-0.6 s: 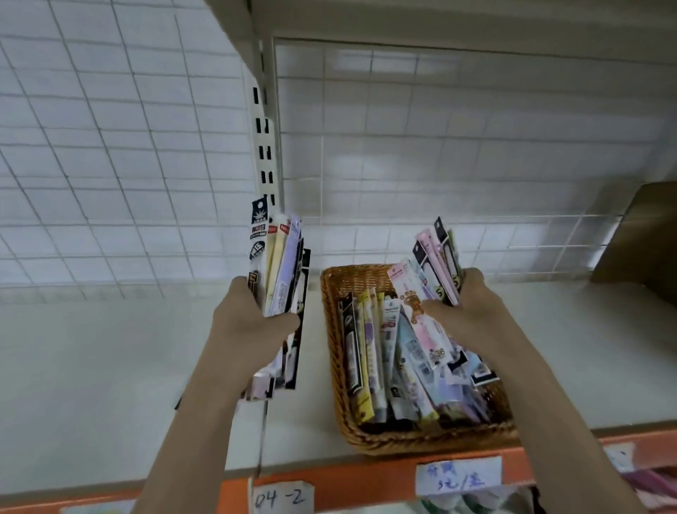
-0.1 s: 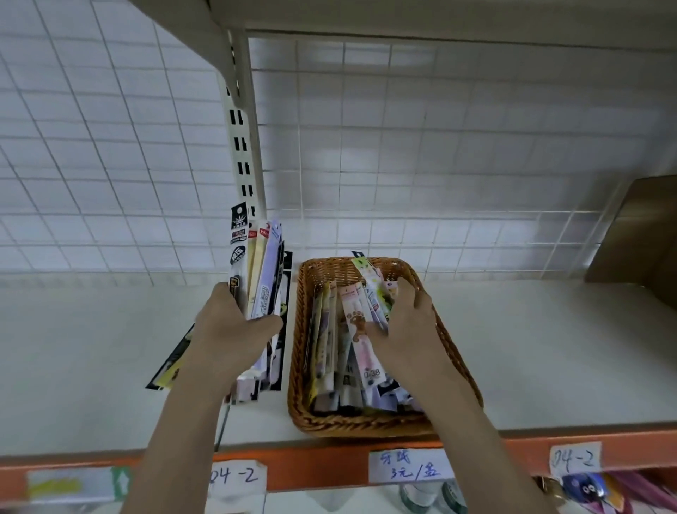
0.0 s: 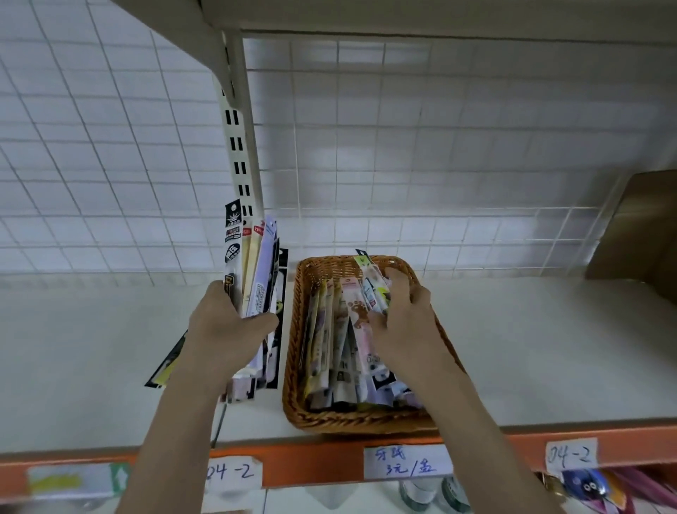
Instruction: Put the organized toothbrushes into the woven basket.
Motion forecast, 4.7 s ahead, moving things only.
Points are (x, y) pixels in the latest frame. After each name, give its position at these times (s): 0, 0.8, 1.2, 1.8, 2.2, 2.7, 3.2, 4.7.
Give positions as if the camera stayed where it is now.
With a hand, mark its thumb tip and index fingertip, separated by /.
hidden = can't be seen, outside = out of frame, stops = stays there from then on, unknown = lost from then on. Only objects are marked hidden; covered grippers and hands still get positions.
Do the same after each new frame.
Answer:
large bundle of cream, lavender and black toothbrush packs: (253, 297) (333, 302) (361, 324) (354, 329) (360, 333) (339, 343) stops
bundle of pink and green toothbrush packs: (370, 323) (408, 340) stops
small bunch of yellow and black toothbrush packs: (171, 360) (171, 360) (171, 360) (171, 360) (171, 360) (171, 360) (175, 339) (233, 275)
left hand: (268, 317)/(235, 309) (352, 307)/(304, 245) (383, 321)/(365, 291) (361, 293)/(356, 327) (383, 292)/(370, 337) (211, 307)/(213, 301) (75, 352)/(82, 348) (183, 340)/(186, 330)
right hand: (372, 309)/(384, 266) (473, 337)/(472, 329) (464, 343)/(463, 335) (464, 343)/(462, 335) (471, 334)/(467, 319) (348, 268)/(351, 263) (177, 330)/(225, 317) (270, 304)/(271, 235)

